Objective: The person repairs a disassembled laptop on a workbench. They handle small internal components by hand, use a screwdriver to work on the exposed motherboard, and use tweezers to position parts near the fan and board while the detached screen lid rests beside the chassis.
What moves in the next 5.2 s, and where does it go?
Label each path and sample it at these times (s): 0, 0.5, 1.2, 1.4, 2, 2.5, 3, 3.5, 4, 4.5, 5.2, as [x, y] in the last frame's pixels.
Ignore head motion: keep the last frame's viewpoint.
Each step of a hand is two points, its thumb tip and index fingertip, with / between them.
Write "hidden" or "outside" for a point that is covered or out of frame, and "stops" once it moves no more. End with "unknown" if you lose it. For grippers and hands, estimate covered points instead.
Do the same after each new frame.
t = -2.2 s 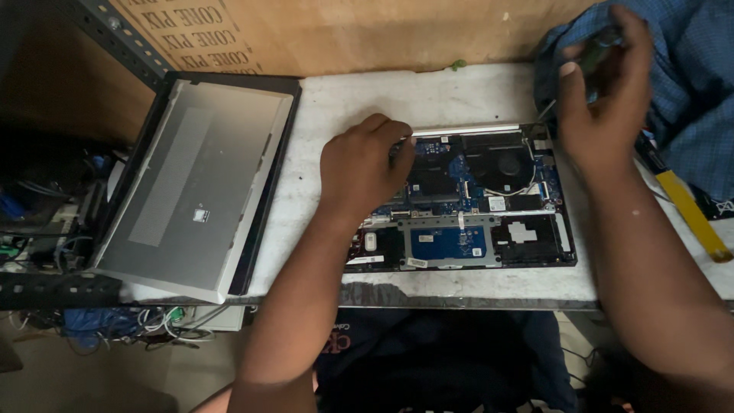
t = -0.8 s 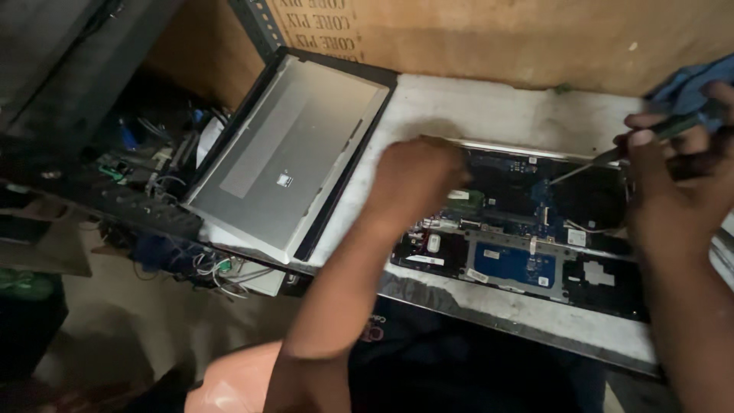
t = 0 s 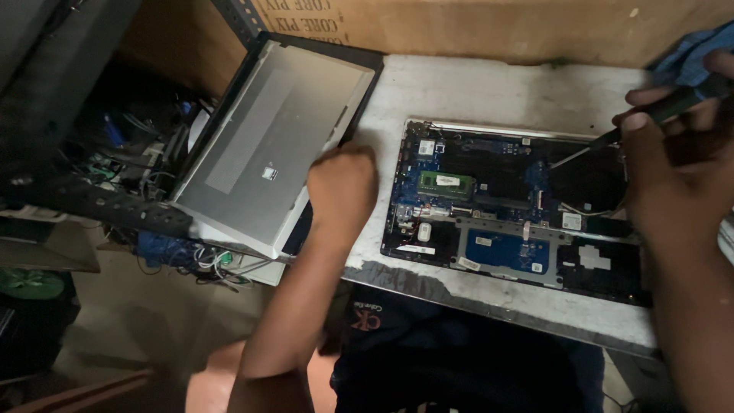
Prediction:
green-handled screwdriver: [642, 122] [642, 126] [625, 117] [622, 119] [617, 118] [616, 121] [624, 126] [653, 110] [732, 96] hidden [685, 115]
left hand: [359, 165]/[362, 168] [420, 126]/[422, 116] [410, 116]/[428, 107] [412, 124]/[430, 119] [416, 132]/[433, 128] [415, 134]/[433, 129] [392, 100]/[408, 89] [413, 129]/[431, 121] [425, 144]/[437, 137] [423, 144]/[433, 137] [421, 147]/[430, 135]
right hand: [643, 134]/[693, 92] [665, 104]/[660, 95] [632, 100]/[637, 91] [634, 104]/[634, 96] [623, 119]/[663, 74] [615, 122]/[663, 77] [648, 103]/[651, 97] [675, 111]/[710, 79] [722, 95]/outside unknown

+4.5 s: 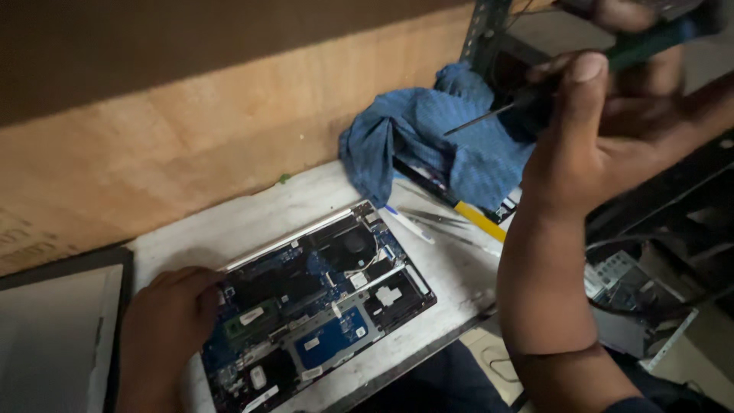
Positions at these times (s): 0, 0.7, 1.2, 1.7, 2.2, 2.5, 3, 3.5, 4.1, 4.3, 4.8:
green-handled screwdriver: [579, 71] [363, 174] [476, 134] [625, 105] [347, 186] [350, 188] [349, 193] [348, 192] [366, 156] [372, 154] [361, 166]
left hand: [210, 290]/[217, 278] [215, 291]/[219, 274] [220, 292]/[218, 275] [223, 291]/[224, 273] [219, 280]/[225, 274] [197, 268]/[229, 273] [200, 270]/[231, 276] [223, 279]/[229, 274] [228, 283]/[230, 275] stops
right hand: [577, 76]/outside [354, 177]/[382, 123] [479, 139]/[640, 94] [581, 128]/outside [342, 180]/[354, 139] [344, 185]/[355, 141] [340, 188]/[350, 146] [339, 190]/[347, 147] [360, 163]/[383, 123] [364, 156]/[388, 118] [355, 167]/[369, 130]

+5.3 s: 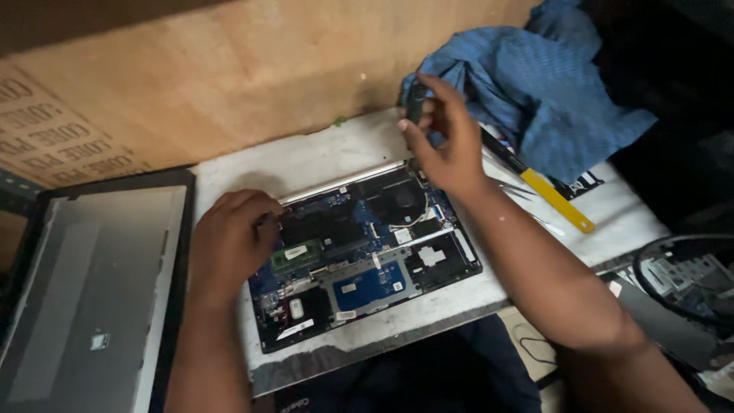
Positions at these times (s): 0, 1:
green-handled screwdriver: [413, 117] [411, 132]

